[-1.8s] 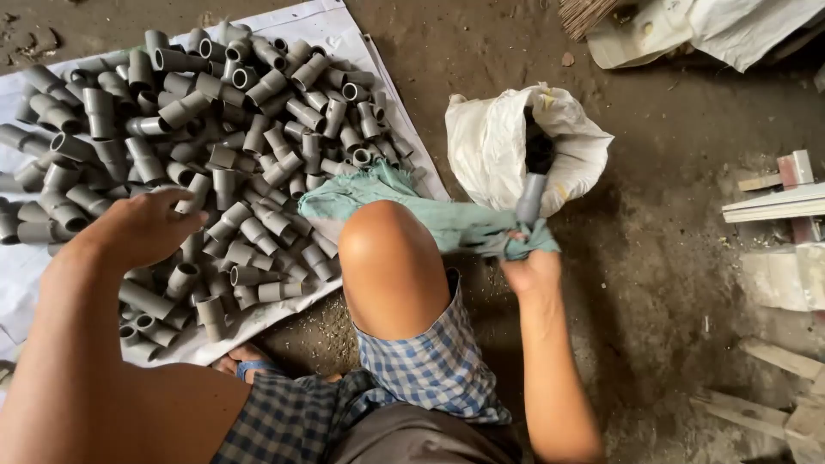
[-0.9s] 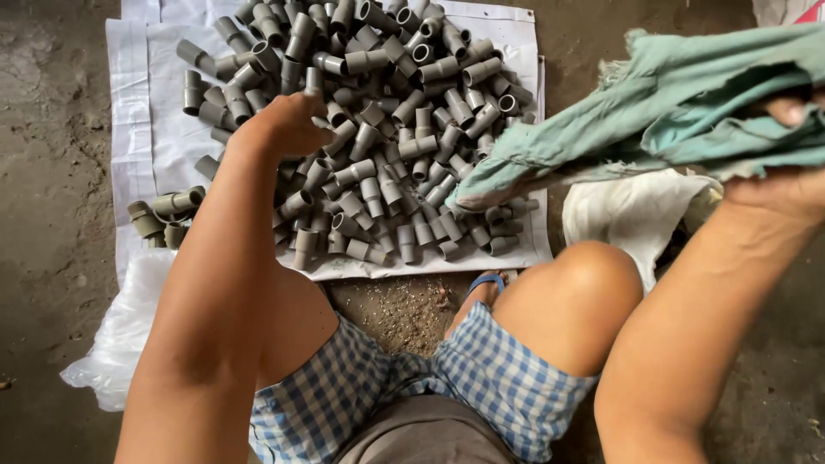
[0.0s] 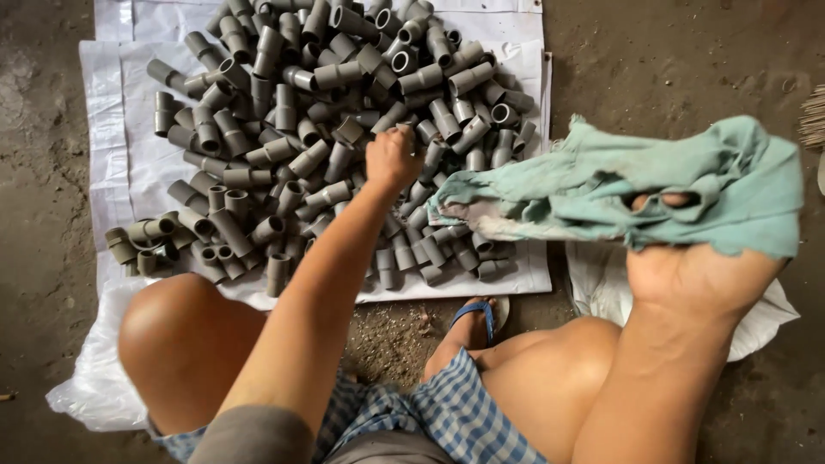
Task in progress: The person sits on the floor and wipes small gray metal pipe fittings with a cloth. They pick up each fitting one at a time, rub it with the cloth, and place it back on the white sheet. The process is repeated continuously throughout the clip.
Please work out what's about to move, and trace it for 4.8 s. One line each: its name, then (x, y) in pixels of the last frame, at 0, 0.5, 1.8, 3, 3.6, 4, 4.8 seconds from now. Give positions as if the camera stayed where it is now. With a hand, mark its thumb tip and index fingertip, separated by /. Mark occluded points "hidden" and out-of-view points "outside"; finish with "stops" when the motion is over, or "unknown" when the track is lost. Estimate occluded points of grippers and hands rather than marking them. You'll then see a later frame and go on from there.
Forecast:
green cloth rag: (632, 191) (654, 201) (393, 178) (453, 144) (454, 128) (444, 120) (484, 120)
gray pipe fitting: hidden hidden (354, 163) (383, 154) (393, 127) (401, 105) (435, 139)
left hand: (424, 150)/(410, 143) (439, 138)/(438, 129) (375, 175)/(397, 131) (363, 182)/(357, 137) (403, 227)/(370, 143) (382, 194)/(359, 110) (396, 207)/(368, 172)
right hand: (767, 164)/(734, 169) (726, 181)/(702, 173) (447, 125)/(431, 140) (479, 148)/(456, 138) (436, 125)/(428, 99) (448, 137)/(436, 112) (482, 133)/(479, 100)

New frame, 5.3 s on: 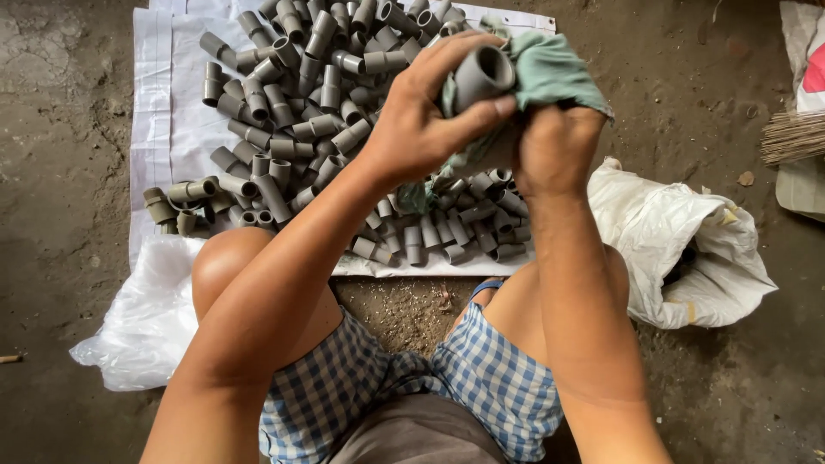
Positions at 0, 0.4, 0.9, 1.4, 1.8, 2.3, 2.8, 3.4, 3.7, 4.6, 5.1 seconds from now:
green cloth rag: (541, 80) (535, 113) (456, 190) (464, 142) (477, 123) (469, 125) (575, 122) (465, 159) (496, 113) (501, 111) (572, 113)
gray pipe fitting: (480, 77) (433, 44) hidden hidden hidden hidden (386, 43) (436, 97) (468, 122) (474, 95) (463, 86)
left hand: (504, 102)/(496, 38) (447, 71)/(441, 47) (434, 118)/(456, 121) (457, 125)/(453, 113) (473, 147)/(454, 140) (458, 112)/(436, 116) outside/(365, 4) (430, 46)/(435, 78) (481, 79)/(458, 134) (446, 67)/(452, 96) (440, 59)/(461, 101)
right hand: (543, 64)/(530, 61) (604, 68)/(575, 50) (472, 141)/(473, 143) (472, 163)/(475, 175) (463, 134)/(454, 142) (493, 97)/(469, 87) (626, 75)/(601, 51) (470, 143)/(436, 112) (497, 95)/(481, 97) (540, 60)/(515, 92) (593, 83)/(558, 54)

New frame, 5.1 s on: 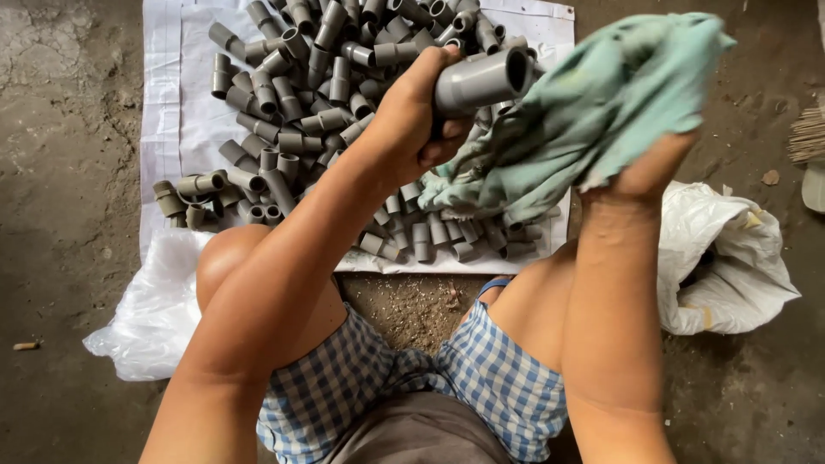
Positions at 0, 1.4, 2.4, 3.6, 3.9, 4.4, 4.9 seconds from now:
green cloth rag: (593, 113) (559, 65) (464, 136) (481, 183) (519, 133) (516, 145) (506, 137)
gray pipe fitting: (477, 82) (509, 112) (455, 80) (476, 126) (493, 128) (422, 57) (498, 90)
left hand: (454, 54)/(475, 98) (525, 84)/(512, 124) (451, 23)/(417, 80) (458, 130)/(466, 111) (481, 167)/(486, 130) (387, 1)/(442, 43) (466, 74)/(494, 80)
right hand: (617, 82)/(580, 50) (552, 80)/(537, 81) (477, 105)/(477, 115) (474, 178)/(477, 179) (470, 156)/(507, 161) (594, 68)/(528, 89) (513, 95)/(503, 92)

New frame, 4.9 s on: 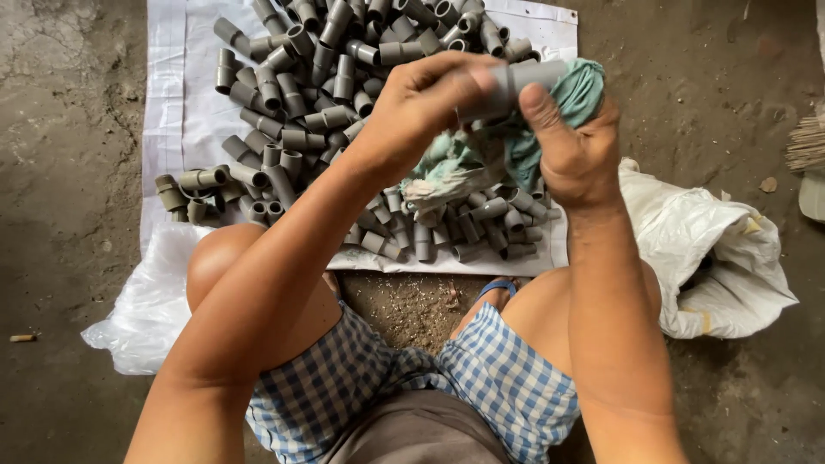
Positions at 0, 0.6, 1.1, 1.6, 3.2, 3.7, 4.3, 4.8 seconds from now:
green cloth rag: (516, 135) (494, 140) (514, 142) (512, 126) hidden hidden (636, 138) (601, 116)
gray pipe fitting: (509, 88) (487, 77) (477, 81) (479, 86) hidden hidden hidden hidden
gray pipe fitting: (364, 128) (364, 128) (364, 128) (364, 128) (364, 128) (364, 128) (364, 128) (486, 31)
left hand: (479, 71)/(505, 78) (468, 28)/(451, 64) (503, 86)/(492, 43) (508, 94)/(496, 60) (409, 100)/(415, 63) (312, 164)/(301, 173) (359, 157)/(350, 142) (461, 75)/(467, 52)
right hand: (524, 93)/(513, 90) (503, 93)/(505, 109) (551, 80)/(542, 101) (499, 123)/(514, 89) unknown

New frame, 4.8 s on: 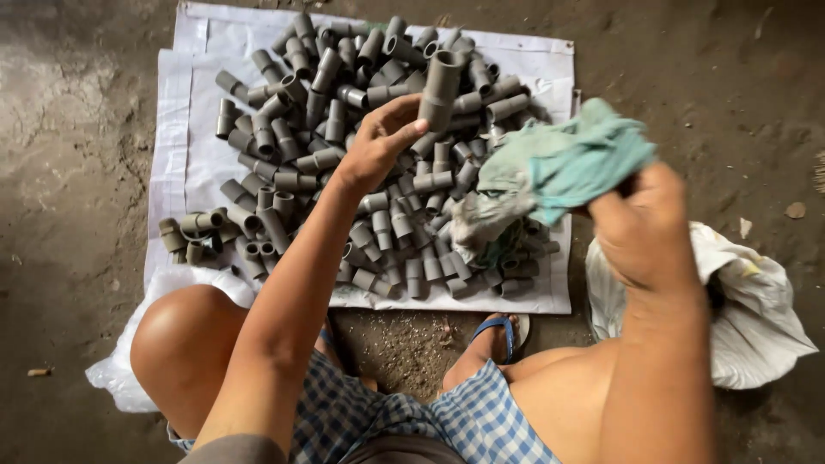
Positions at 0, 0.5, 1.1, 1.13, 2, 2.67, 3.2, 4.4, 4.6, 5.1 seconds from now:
green cloth rag: (554, 170) (554, 156) (462, 161) (458, 164) (437, 171) (419, 166) (410, 198) (411, 240) (416, 204) (463, 150)
gray pipe fitting: (440, 90) (523, 130) (421, 156) (418, 158) (403, 176) hidden hidden (394, 182) (395, 159) (419, 94)
left hand: (425, 126)/(434, 102) (499, 154)/(509, 131) (383, 106)/(404, 147) (375, 108)/(395, 144) (372, 123)/(373, 151) (379, 142)/(383, 164) (380, 141)/(390, 169) (327, 143)/(367, 161) (328, 115)/(362, 138) (380, 133)/(410, 110)
right hand: (576, 171)/(576, 153) (523, 133)/(529, 129) (418, 187)/(422, 153) (415, 187)/(423, 151) (398, 212)/(410, 173) (417, 188)/(429, 190) (425, 193)/(435, 188) (432, 192)/(461, 221) (419, 169)/(466, 211) (414, 151)/(445, 156)

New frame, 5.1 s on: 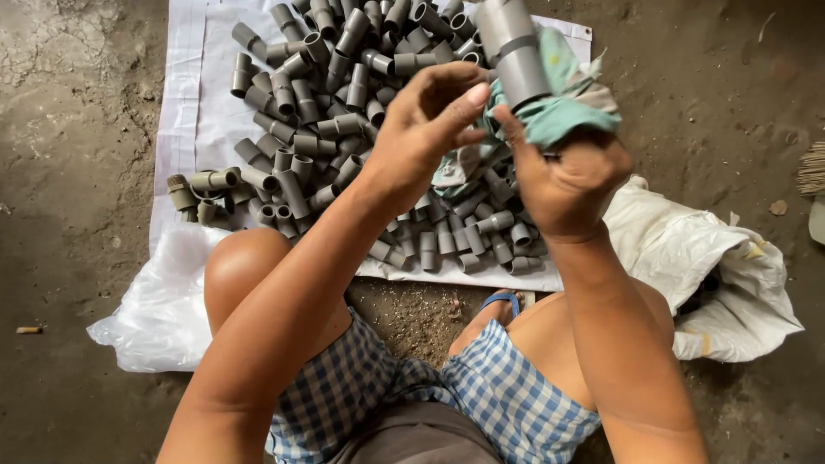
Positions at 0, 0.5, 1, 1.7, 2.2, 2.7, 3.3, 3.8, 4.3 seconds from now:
green cloth rag: (548, 113) (543, 121) (521, 106) (525, 119) (542, 107) (567, 94) (525, 124) (544, 113) (526, 156)
gray pipe fitting: (513, 52) (476, 82) (489, 114) (503, 109) (517, 112) (512, 113) (491, 110) (501, 114) (472, 108)
left hand: (471, 88)/(485, 72) (496, 142)/(488, 107) (501, 157)/(477, 133) (506, 117)/(492, 115) (512, 142)/(499, 109) (514, 114)/(495, 105) (469, 99)/(467, 126) (461, 65)/(456, 109) (437, 58)/(444, 95)
right hand: (497, 112)/(527, 119) (533, 132)/(545, 100) (520, 90)/(514, 70) (568, 68)/(536, 93) (587, 54)/(550, 83) (557, 121)/(561, 72) (515, 96)/(516, 120) (585, 69)/(564, 102) (557, 159)/(557, 140)

